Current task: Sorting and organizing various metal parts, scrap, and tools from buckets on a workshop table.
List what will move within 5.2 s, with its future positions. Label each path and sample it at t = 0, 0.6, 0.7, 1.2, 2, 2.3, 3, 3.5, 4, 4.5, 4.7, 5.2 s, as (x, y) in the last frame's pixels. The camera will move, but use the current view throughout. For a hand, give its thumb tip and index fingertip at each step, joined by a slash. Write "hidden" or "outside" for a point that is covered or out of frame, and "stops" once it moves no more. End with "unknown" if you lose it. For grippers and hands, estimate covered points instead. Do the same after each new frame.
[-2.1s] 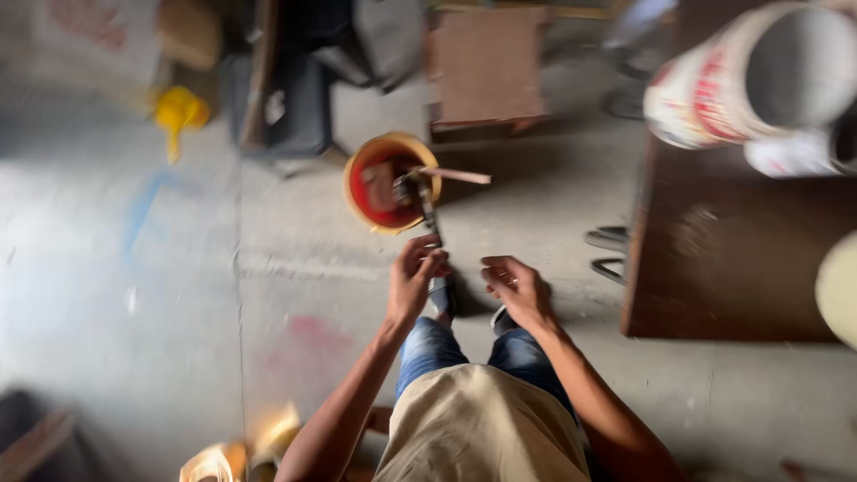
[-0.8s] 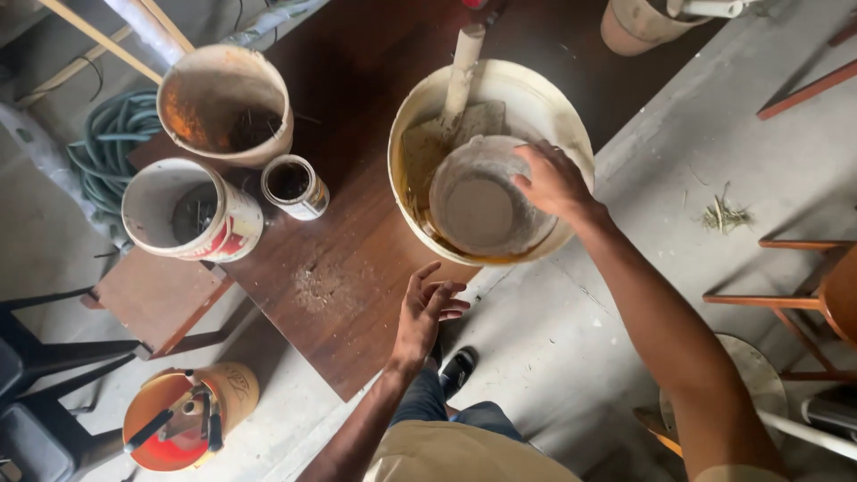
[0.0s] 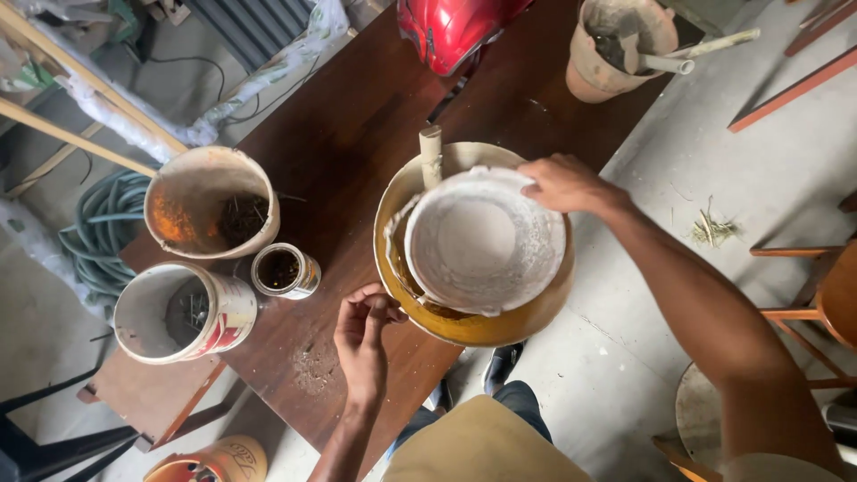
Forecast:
empty white-crusted bucket: (485, 241) (664, 61) (648, 64) (603, 88) (603, 96) (603, 96) (603, 96) (603, 96) (591, 98) (607, 103) (661, 79) (625, 207)
dirty short-handled shovel: (430, 163) (430, 163) (430, 163) (430, 163) (497, 145) (544, 118) (479, 178) (475, 183) (461, 181) (460, 177) (461, 176) (469, 169)
left hand: (379, 301)/(382, 290) (469, 264)/(462, 247) (476, 261)/(468, 246) (453, 297)/(442, 287) (428, 315)/(416, 306) (434, 299)/(422, 289) (440, 296)/(420, 287) (493, 237)/(435, 204) (501, 186)/(451, 144) (497, 185)/(448, 164) (499, 188)/(457, 165) (506, 186)/(463, 154)
right hand: (523, 192)/(523, 186) (751, 43)/(748, 34) (709, 57)/(699, 56) (655, 108)/(667, 93) (509, 133)/(516, 128) (557, 106)/(566, 98) (474, 190)/(477, 176) (482, 204)/(482, 157) (622, 127)/(644, 125) (650, 146)/(645, 151) (725, 114)/(718, 111) (679, 151)/(668, 154)

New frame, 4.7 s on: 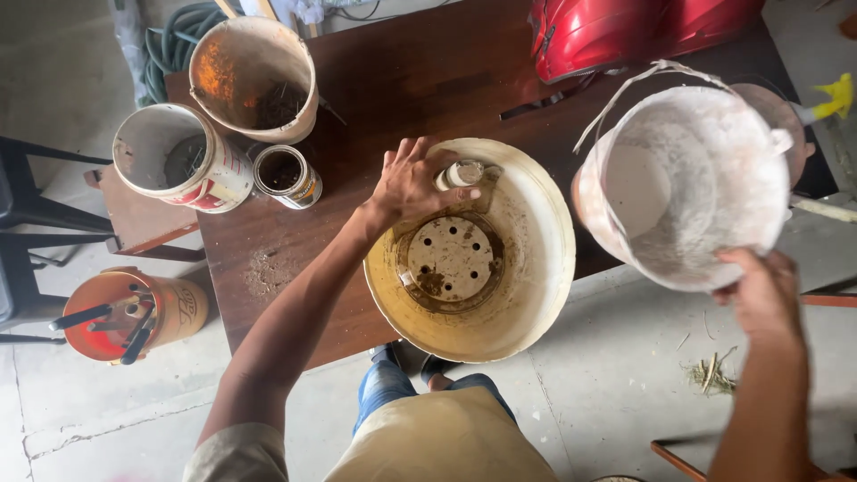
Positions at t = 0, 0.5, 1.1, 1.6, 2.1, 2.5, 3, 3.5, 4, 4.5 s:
large cream plastic pot: (469, 250) (469, 250) (469, 250) (469, 250) (477, 260) (481, 197) outside (472, 58) stops
empty white-crusted bucket: (686, 187) (574, 285) (483, 267) (476, 257) (460, 79) stops
dirty short-handled shovel: (465, 175) (475, 174) (477, 167) (465, 168) outside stops
pink bucket of scrap: (783, 127) (783, 127) (783, 127) (783, 127) (783, 127) (783, 127) (783, 127) (783, 127) (783, 127) (803, 182)
left hand: (475, 203)/(456, 161) (481, 205)/(467, 155) (479, 200)/(464, 155) (475, 200)/(448, 136) (391, 268)/(340, 242) (395, 256)/(375, 205) (324, 71)/(323, 54) (293, 119)/(298, 118) (566, 210)/(566, 207) (739, 190)/(705, 190)
right hand: (725, 253)/(722, 247) (654, 261)/(645, 259) (540, 236)/(538, 227) (523, 230)/(522, 193) (540, 325)/(549, 299) (566, 266)/(563, 258) (477, 59)/(484, 48) (484, 171)/(486, 169) (683, 279)/(673, 273) (834, 228)/(825, 233)

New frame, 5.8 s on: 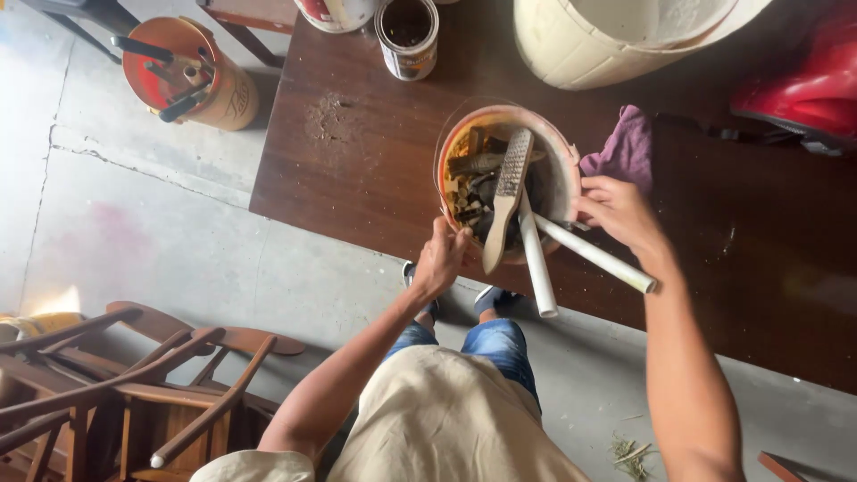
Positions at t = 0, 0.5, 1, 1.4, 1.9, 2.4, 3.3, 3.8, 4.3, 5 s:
large cream plastic pot: (629, 33) (629, 33) (629, 33) (629, 33) (629, 33) (629, 33) (629, 33) outside outside outside
wooden wire brush: (508, 195) (505, 192) (526, 162) outside outside hidden hidden hidden hidden hidden
worn paintbrush: (479, 163) (479, 163) (479, 163) (479, 163) (479, 163) (479, 163) (479, 163) (479, 163) (479, 159) outside
left hand: (466, 230)/(455, 228) (485, 248)/(489, 261) (545, 256)/(544, 257) (541, 227)/(543, 213) (490, 230)/(491, 220) (485, 229)/(485, 219) (435, 187)/(430, 177) (415, 171)/(414, 161) (431, 154)/(433, 145) (451, 171)/(450, 159)
right hand: (573, 201)/(570, 191) (510, 243)/(531, 240) (547, 236)/(548, 231) (810, 27)/(797, 36) outside outside (626, 42)/(652, 6) (606, 99)/(611, 95) (507, 152)/(497, 142) outside

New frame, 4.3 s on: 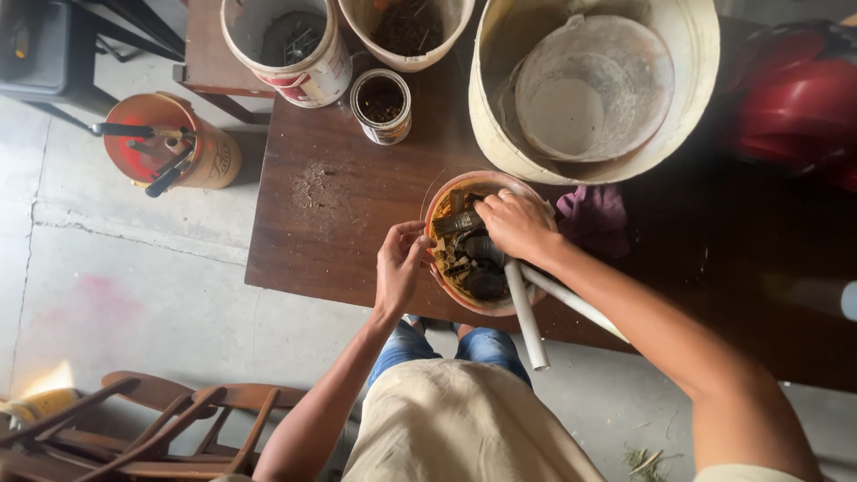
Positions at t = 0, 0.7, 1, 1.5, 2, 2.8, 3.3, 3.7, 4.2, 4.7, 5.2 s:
worn paintbrush: (465, 220) (542, 54) hidden hidden hidden hidden hidden hidden hidden hidden hidden
white PVC pipe: (525, 315) (525, 315) (525, 315) (535, 267) outside (489, 35) stops
stained off-white PVC pipe: (576, 303) (576, 303) (576, 303) (590, 289) outside hidden hidden hidden hidden hidden hidden
grey flared metal fitting: (482, 248) (482, 248) (482, 248) (482, 248) (482, 248) (482, 248) (506, 225) (565, 215) (594, 228) (562, 237) (492, 227)
dark round-topped metal fitting: (485, 283) (485, 283) (485, 283) (485, 283) (485, 283) (485, 283) (485, 283) (485, 283) (485, 283) (495, 267) (442, 232)
left hand: (423, 236)/(424, 224) (445, 252)/(442, 239) (476, 279)/(497, 250) (542, 280)/(554, 252) (635, 9)/outside (460, 124)/(452, 90) (456, 222)/(449, 203) (496, 228)/(489, 205) (490, 261)/(479, 230) (500, 280)/(495, 257) (424, 223)/(434, 215)
right hand: (492, 219)/(482, 208) (564, 76)/(572, 49) (576, 186)/(567, 170) (576, 300)/(572, 276) outside (535, 212)/(528, 202) (510, 240)/(508, 213) (602, 197)/(574, 203) (605, 233)/(604, 226) (569, 245)/(576, 228) (494, 241)/(503, 215)

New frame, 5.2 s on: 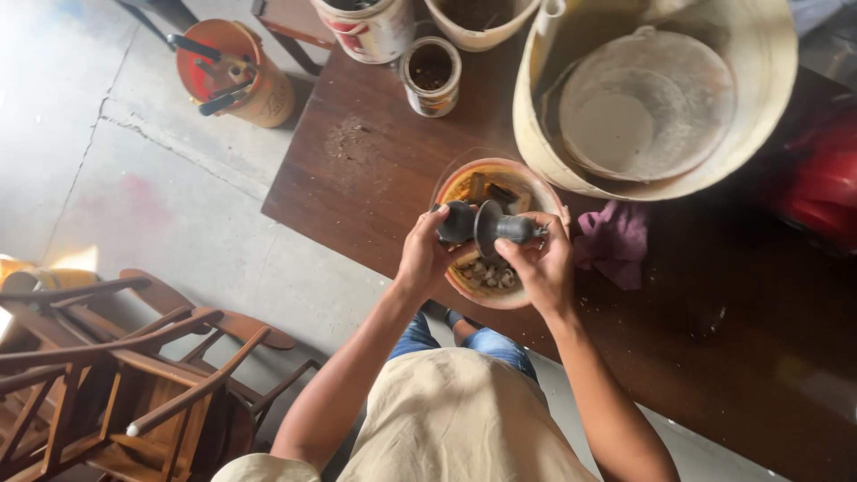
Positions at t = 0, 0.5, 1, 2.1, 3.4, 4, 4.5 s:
grey flared metal fitting: (505, 229) (375, 212) (420, 143) stops
dark round-topped metal fitting: (457, 222) (360, 197) (393, 163) (380, 144) stops
grey flared metal fitting: hidden hidden (502, 259) (513, 217) (409, 171) stops
chrome U-bend pipe: hidden hidden (474, 210) (474, 210) (474, 210) (473, 200) (492, 191)
short wooden stick: (525, 220) (525, 220) (525, 220) (525, 220) (525, 220) (501, 198) (545, 210)
left hand: (441, 208)/(454, 204) (374, 197)/(367, 186) (408, 177)/(392, 145) (386, 182)/(383, 161) (413, 162)/(408, 137) (423, 203)/(424, 181) (444, 210)/(445, 179)
right hand: (502, 242)/(518, 220) (425, 230)/(436, 204) (499, 269)/(514, 254) (506, 231)/(531, 213) (511, 231)/(529, 224) (485, 223)/(507, 205) (519, 214)/(541, 209)

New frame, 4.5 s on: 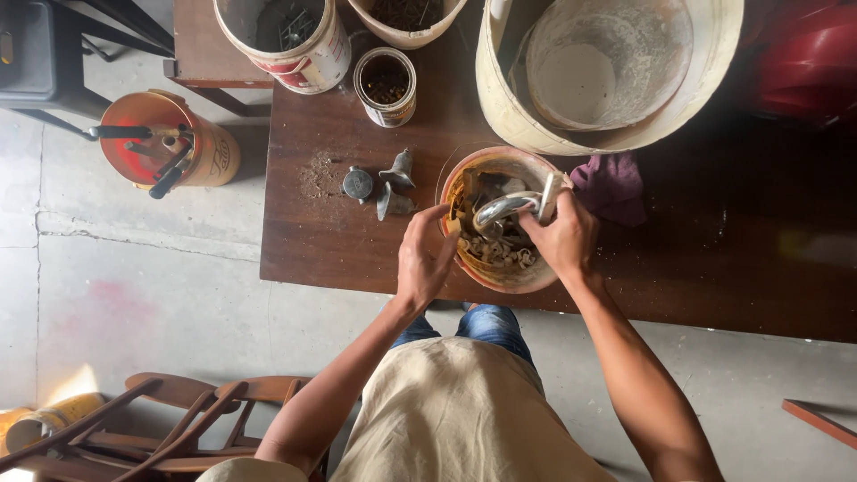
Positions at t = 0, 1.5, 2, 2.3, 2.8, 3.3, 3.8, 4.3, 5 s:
chrome U-bend pipe: (503, 208) (458, 221) (462, 222) (461, 221) (465, 221) (453, 216) (484, 217) (580, 121) (538, 98)
short wooden stick: (548, 197) (626, 248) (640, 265) (644, 265) (607, 252) (541, 234) (522, 241) (710, 107) hidden
left hand: (455, 236)/(445, 205) (439, 218)/(467, 216) (445, 223)/(471, 218) (446, 221)/(473, 217) (449, 221)/(479, 218) (450, 227)/(462, 212) (488, 249)/(489, 225) (492, 232)/(508, 190) (444, 236)/(460, 209)
right hand: (523, 209)/(544, 197) (580, 257)/(562, 263) (636, 228)/(574, 279) (632, 233)/(582, 280) (607, 226)/(562, 268) (528, 243)/(507, 234) (504, 246)/(495, 243) (591, 132)/(569, 113) (542, 28)/(543, 39)

